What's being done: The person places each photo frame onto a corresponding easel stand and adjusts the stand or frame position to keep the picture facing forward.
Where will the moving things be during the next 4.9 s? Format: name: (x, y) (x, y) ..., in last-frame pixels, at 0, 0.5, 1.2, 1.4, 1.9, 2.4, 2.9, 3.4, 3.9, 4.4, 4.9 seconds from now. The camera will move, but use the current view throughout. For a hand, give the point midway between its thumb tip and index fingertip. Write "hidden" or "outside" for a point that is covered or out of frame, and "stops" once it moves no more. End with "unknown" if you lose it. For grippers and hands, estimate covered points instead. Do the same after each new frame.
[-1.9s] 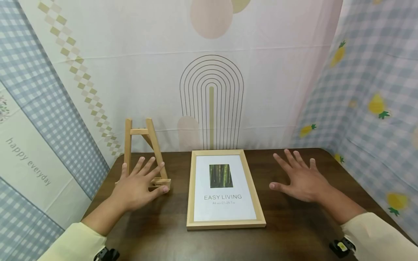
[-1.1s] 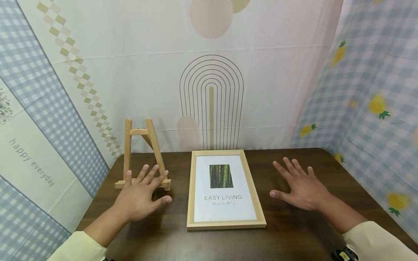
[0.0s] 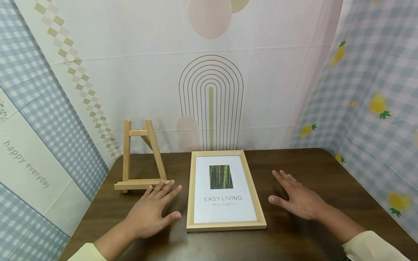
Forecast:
left hand: (182, 199) (180, 192) (182, 194) (183, 195) (187, 197) (190, 197) stops
right hand: (273, 183) (272, 181) (265, 185) (264, 186) (262, 189) (258, 191) (257, 195) (255, 197) (257, 196) stops

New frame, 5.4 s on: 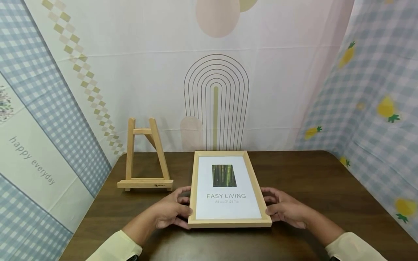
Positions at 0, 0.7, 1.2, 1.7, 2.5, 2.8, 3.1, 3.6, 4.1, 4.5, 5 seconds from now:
wooden photo frame: (225, 184) (225, 185) (225, 185) (225, 183) (224, 180) (224, 179) (225, 178) (225, 176) (225, 173) stops
left hand: (194, 199) (194, 200) (194, 200) (194, 199) (193, 197) (193, 196) (193, 195) (193, 194) (193, 191) stops
right hand: (263, 198) (263, 198) (262, 198) (262, 197) (263, 195) (262, 193) (261, 193) (261, 191) (261, 189) stops

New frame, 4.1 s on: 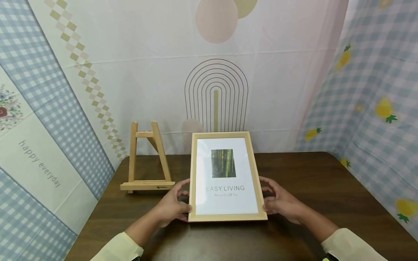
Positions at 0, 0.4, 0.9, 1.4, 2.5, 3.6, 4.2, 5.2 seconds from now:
wooden photo frame: (225, 174) (224, 173) (224, 171) (224, 169) (224, 167) (223, 164) (222, 162) (222, 160)
left hand: (194, 192) (193, 191) (192, 191) (193, 189) (193, 187) (191, 184) stops
right hand: (261, 190) (261, 189) (259, 188) (260, 187) (261, 185) (259, 183) stops

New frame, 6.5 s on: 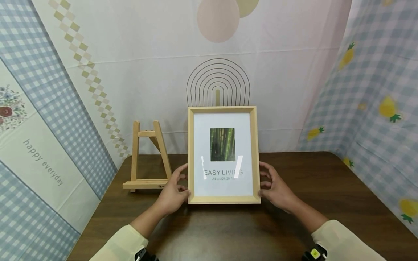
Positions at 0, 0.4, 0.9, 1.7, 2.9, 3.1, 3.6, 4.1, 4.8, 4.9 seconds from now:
wooden photo frame: (223, 157) (223, 155) (223, 153) (221, 152) (217, 148) (216, 147) (215, 146) (212, 144) stops
left hand: (190, 177) (191, 176) (190, 175) (188, 174) (184, 170) (183, 170) (181, 169) (180, 167) (177, 166) (176, 166)
right hand: (260, 177) (260, 176) (260, 175) (258, 174) (255, 171) (254, 170) (252, 169) (250, 167) stops

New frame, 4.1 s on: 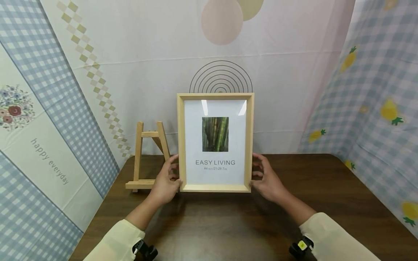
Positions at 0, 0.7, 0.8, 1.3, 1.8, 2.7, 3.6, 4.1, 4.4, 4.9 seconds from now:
wooden photo frame: (215, 145) (213, 143) (212, 143) (210, 142) (207, 141) (203, 139) (198, 139) (195, 138) stops
left hand: (182, 167) (179, 166) (179, 166) (176, 165) (174, 164) (170, 162) (165, 161) (162, 161) stops
right hand: (253, 168) (251, 167) (250, 167) (248, 165) (245, 164) (241, 161) (236, 161) (233, 161) stops

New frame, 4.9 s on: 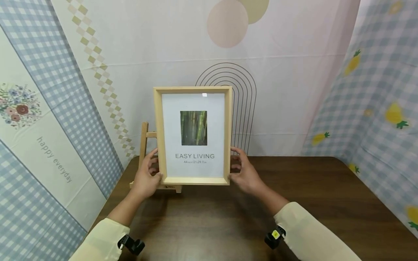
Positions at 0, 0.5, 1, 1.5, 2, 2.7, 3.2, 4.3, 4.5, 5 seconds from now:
wooden photo frame: (194, 138) (193, 139) (190, 139) (188, 139) (185, 138) (184, 138) (182, 139) (178, 137) stops
left hand: (161, 161) (160, 161) (157, 161) (154, 160) (153, 160) (150, 160) (148, 160) (144, 159) stops
right hand: (231, 162) (230, 161) (227, 162) (225, 161) (223, 159) (222, 160) (219, 160) (215, 157) stops

